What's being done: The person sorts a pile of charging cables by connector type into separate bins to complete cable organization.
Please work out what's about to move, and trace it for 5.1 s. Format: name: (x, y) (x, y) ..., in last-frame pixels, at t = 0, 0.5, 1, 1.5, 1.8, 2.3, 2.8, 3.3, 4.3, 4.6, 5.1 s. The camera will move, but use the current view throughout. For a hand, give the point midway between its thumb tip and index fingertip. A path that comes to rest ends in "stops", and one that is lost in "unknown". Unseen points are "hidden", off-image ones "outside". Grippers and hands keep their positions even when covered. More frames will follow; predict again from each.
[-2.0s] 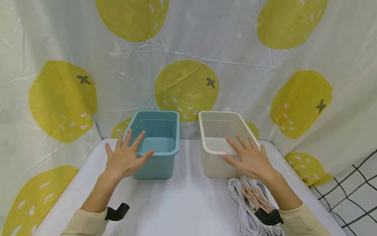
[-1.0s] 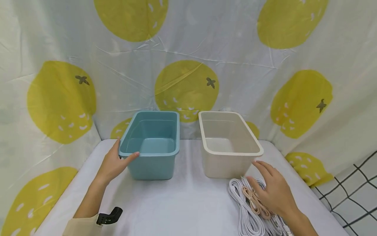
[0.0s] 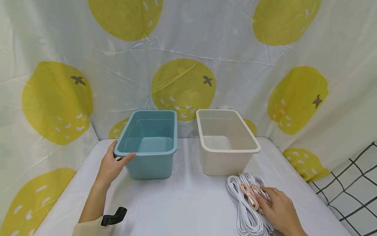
coiled pink charging cable: (257, 190) (258, 191) (260, 192) (260, 187) (257, 180) (244, 168) (229, 155) (209, 144) (172, 128) (165, 127) (157, 125)
right hand: (262, 192) (264, 196) (265, 194) (262, 187) (259, 181) (246, 170) (232, 156) (211, 146) (176, 130) (170, 129) (161, 127)

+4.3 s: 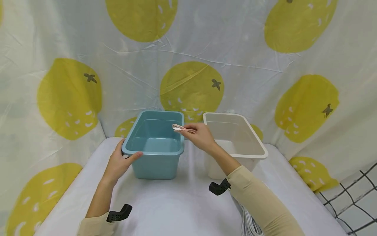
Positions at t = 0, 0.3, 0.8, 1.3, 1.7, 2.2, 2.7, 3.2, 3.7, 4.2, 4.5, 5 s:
coiled pink charging cable: (184, 129) (177, 128) (169, 125) (172, 148) stops
right hand: (184, 131) (178, 130) (169, 127) (165, 129) (166, 130) (169, 133) (176, 133) (181, 137) (192, 141) (202, 147) (208, 151) (230, 162)

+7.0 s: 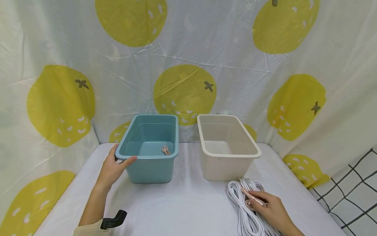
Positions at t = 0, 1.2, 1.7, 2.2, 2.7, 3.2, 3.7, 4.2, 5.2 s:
coiled pink charging cable: (252, 198) (251, 184) (242, 170) (227, 156) (207, 143) (187, 135) (172, 131) (160, 132) hidden
right hand: (253, 197) (250, 184) (240, 169) (226, 157) (208, 145) (189, 136) (174, 132) (161, 133) (160, 134)

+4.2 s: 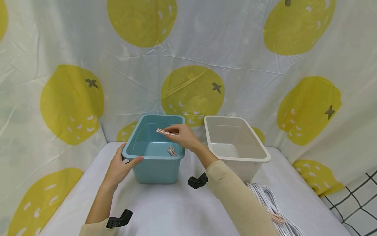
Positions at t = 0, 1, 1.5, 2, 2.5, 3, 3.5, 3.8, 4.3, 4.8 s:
right hand: (168, 134) (167, 135) (172, 137) (179, 143) (188, 149) (200, 157) (217, 168) (231, 175) (254, 190) (269, 203)

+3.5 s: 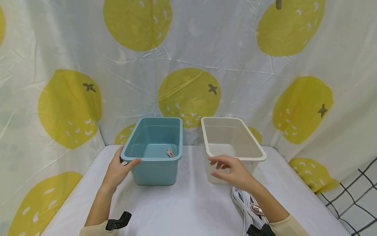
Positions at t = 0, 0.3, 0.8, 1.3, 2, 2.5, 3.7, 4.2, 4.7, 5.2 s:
coiled pink charging cable: (258, 209) (258, 209) (258, 209) (258, 209) (263, 211) (263, 207) (235, 175) (216, 161) (194, 147) (175, 141)
right hand: (214, 167) (228, 174) (250, 188) (266, 201) (264, 211) (264, 206) (237, 177) (220, 165) (197, 151) (178, 143)

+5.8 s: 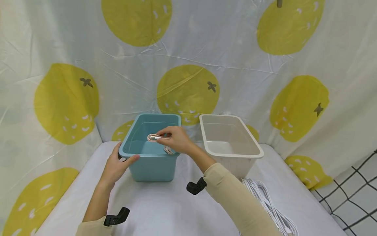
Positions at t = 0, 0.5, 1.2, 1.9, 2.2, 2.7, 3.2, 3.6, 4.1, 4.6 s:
right hand: (160, 139) (165, 137) (171, 139) (179, 148) (187, 153) (201, 157) (214, 158) (227, 159) (237, 162) (248, 169)

